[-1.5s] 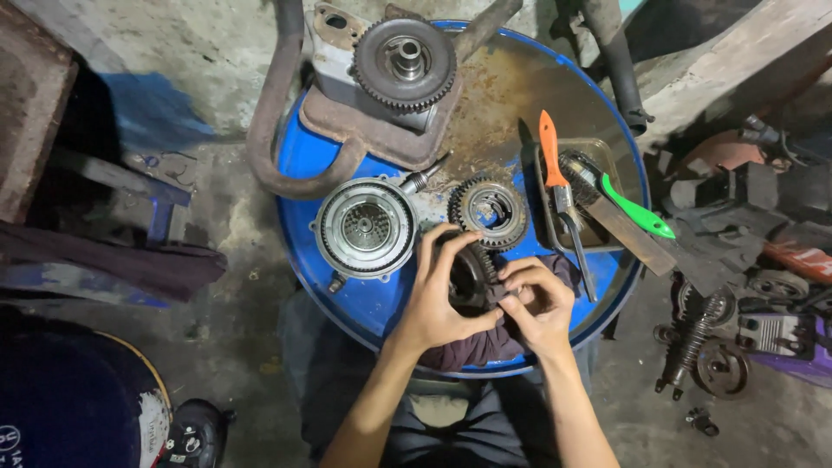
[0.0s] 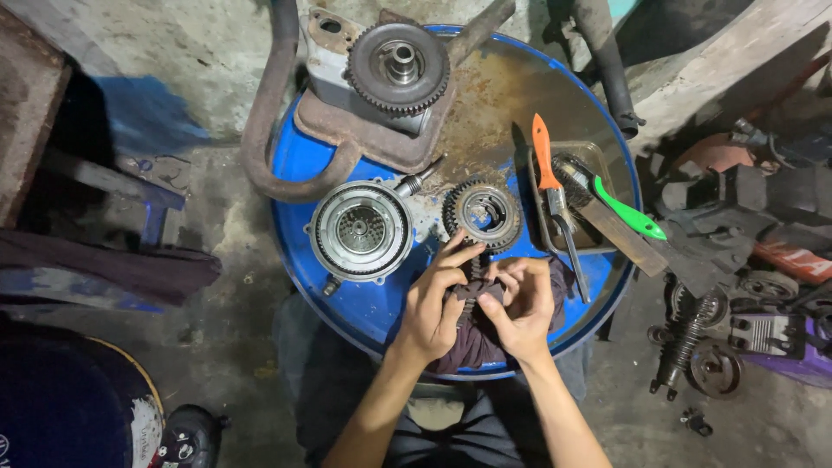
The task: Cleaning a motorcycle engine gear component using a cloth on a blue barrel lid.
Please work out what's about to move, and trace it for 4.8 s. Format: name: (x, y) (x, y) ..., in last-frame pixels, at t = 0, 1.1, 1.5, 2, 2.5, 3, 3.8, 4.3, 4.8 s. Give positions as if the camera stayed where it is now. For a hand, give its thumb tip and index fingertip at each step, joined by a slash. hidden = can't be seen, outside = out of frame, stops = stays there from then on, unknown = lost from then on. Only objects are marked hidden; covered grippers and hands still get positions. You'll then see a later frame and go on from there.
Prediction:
right hand: (481, 293)/(512, 278) (481, 291)/(480, 286) stops

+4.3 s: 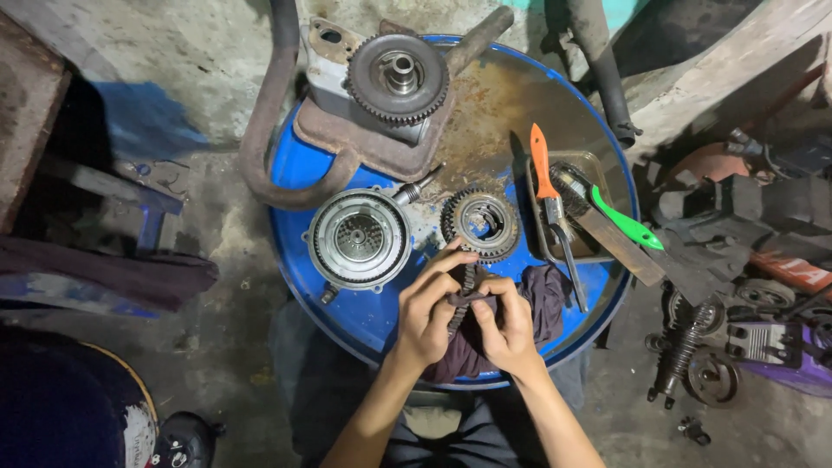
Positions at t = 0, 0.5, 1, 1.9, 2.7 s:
left hand: (453, 287)/(462, 303) (452, 289)/(462, 308) (454, 288)/(461, 308) (466, 297)/(466, 297) (470, 291)/(472, 294)

